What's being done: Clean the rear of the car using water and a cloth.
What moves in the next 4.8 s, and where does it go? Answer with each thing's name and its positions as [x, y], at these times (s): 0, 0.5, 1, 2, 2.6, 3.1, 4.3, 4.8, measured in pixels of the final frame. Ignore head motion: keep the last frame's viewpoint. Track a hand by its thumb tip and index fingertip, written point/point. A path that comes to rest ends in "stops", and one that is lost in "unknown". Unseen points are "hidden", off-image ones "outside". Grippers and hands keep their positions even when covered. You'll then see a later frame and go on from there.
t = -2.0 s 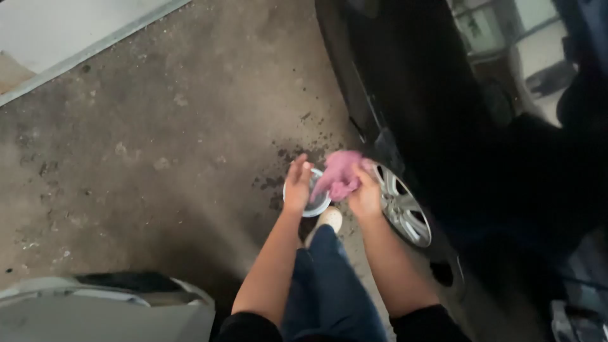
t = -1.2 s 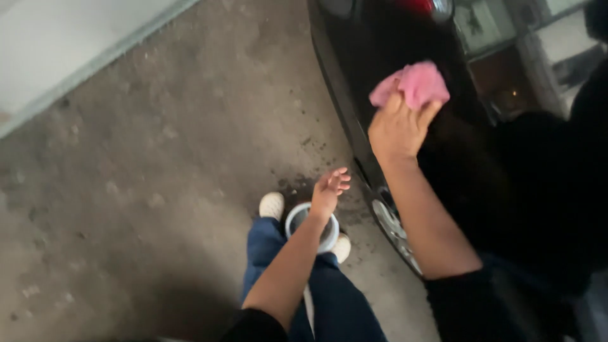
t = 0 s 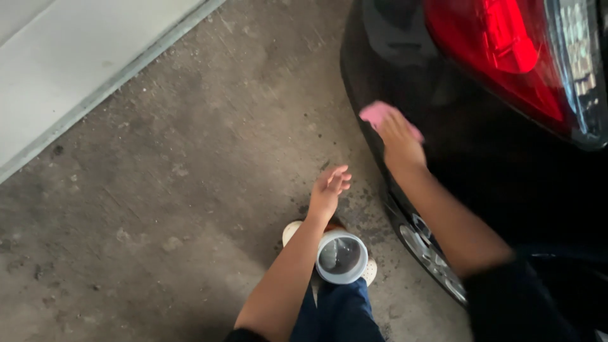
pink cloth: [390, 121] [378, 30] [383, 165] [464, 206] [558, 318] [519, 295] outside [443, 159]
left hand: [340, 173]/[346, 167] [333, 163]/[339, 158] [350, 178]/[354, 176] [405, 216]/[410, 208] [457, 270]/[459, 262] [560, 341]/[562, 310] [516, 316]/[514, 290] [405, 204]/[411, 181]
right hand: [386, 144]/[379, 119] [357, 36]/outside [411, 185]/[390, 169] [447, 221]/[461, 217] [520, 303]/[565, 306] [492, 291]/[509, 282] outside [421, 174]/[428, 155]

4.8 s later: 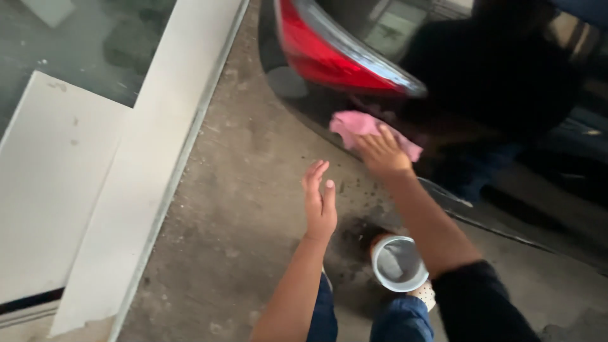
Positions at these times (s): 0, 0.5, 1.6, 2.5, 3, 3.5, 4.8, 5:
pink cloth: [371, 131] [325, 54] [280, 58] [303, 27] outside [266, 22] [313, 112] [392, 48]
left hand: [330, 181]/[327, 164] [306, 136]/[303, 118] [212, 43]/[229, 34] [224, 42]/[241, 37] [230, 42]/[243, 37] [229, 60]/[243, 59] [267, 99]/[274, 94] [266, 88]/[275, 80]
right hand: [364, 151]/[358, 135] [315, 73]/[317, 53] [280, 79]/[278, 57] [293, 53]/[296, 29] outside [257, 44]/[260, 26] [316, 130]/[312, 117] [357, 56]/[394, 26]

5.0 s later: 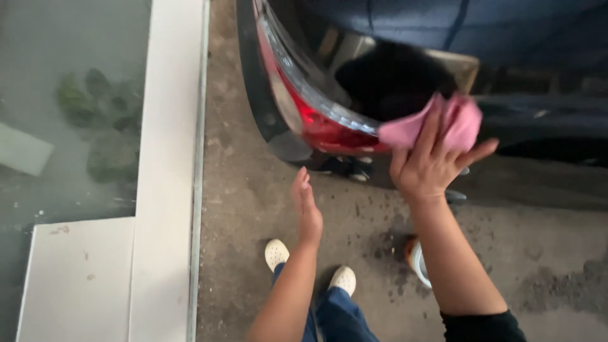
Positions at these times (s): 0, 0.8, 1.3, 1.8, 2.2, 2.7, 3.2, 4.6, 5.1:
pink cloth: [435, 126] outside outside outside outside outside outside outside outside
left hand: [303, 185]/[303, 169] [281, 156]/[282, 134] outside outside outside outside outside outside outside
right hand: [397, 138]/[431, 108] [375, 47]/outside outside outside outside outside outside outside outside

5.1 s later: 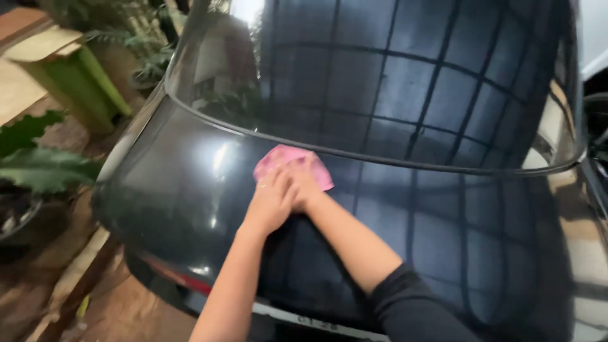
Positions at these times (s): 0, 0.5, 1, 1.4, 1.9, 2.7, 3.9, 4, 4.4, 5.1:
pink cloth: [292, 169] [319, 184] [237, 194] [224, 148] [143, 146] [167, 211] [408, 248] [383, 240] [307, 197] [183, 108]
left hand: [296, 189]/[288, 172] [291, 187]/[293, 169] [209, 174]/[209, 164] [173, 173]/[170, 162] [121, 177]/[111, 167] [157, 198]/[150, 185] [372, 276]/[364, 248] [357, 267]/[349, 240] [255, 214]/[249, 194] [133, 150]/[128, 142]
right hand: [274, 200]/[266, 174] [300, 197]/[313, 164] [216, 206]/[208, 177] [197, 158]/[208, 126] [119, 168]/[125, 146] [153, 230]/[138, 199] [375, 250]/[395, 218] [349, 250]/[362, 218] [276, 210]/[284, 181] [164, 112]/[165, 96]

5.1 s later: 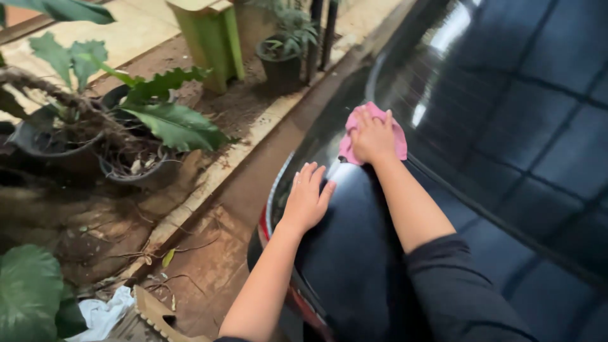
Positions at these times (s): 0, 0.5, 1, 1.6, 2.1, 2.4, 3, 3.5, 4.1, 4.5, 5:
pink cloth: [373, 135] [328, 166] [326, 143] [366, 178] [455, 284] [511, 341] outside outside outside [606, 223] outside
left hand: [333, 186]/[322, 169] [318, 163]/[310, 148] [298, 168]/[290, 159] [312, 205]/[308, 191] [422, 254]/[416, 232] [492, 275]/[483, 250] [578, 287]/[563, 258] [537, 247]/[525, 222] [526, 202]/[516, 176] [558, 211]/[549, 186] [515, 171]/[505, 146]
right hand: [352, 133]/[356, 113] [320, 169]/[311, 162] [310, 161]/[308, 156] [342, 194]/[345, 173] [438, 303]/[425, 270] outside/[487, 317] outside outside outside [596, 241]/outside outside

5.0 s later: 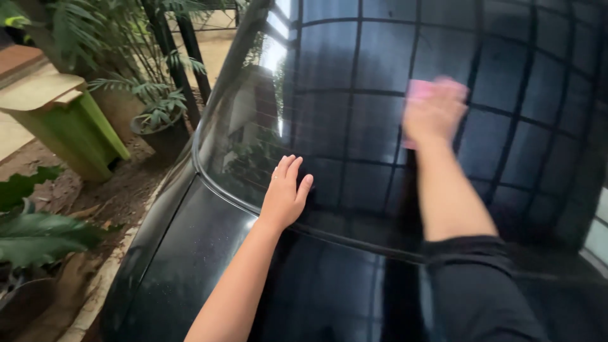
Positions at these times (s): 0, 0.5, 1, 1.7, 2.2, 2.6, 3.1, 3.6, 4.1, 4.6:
pink cloth: [430, 106] [325, 118] [420, 71] [466, 176] [413, 290] outside outside outside outside outside
left hand: [309, 177]/[298, 158] [291, 155]/[280, 141] [293, 154]/[282, 138] [314, 207]/[306, 188] [408, 278]/[404, 254] outside outside outside outside outside
right hand: [416, 99]/[439, 82] [317, 127]/[316, 109] [402, 74]/[417, 52] [449, 185]/[454, 166] [396, 310]/[396, 281] outside outside outside outside outside

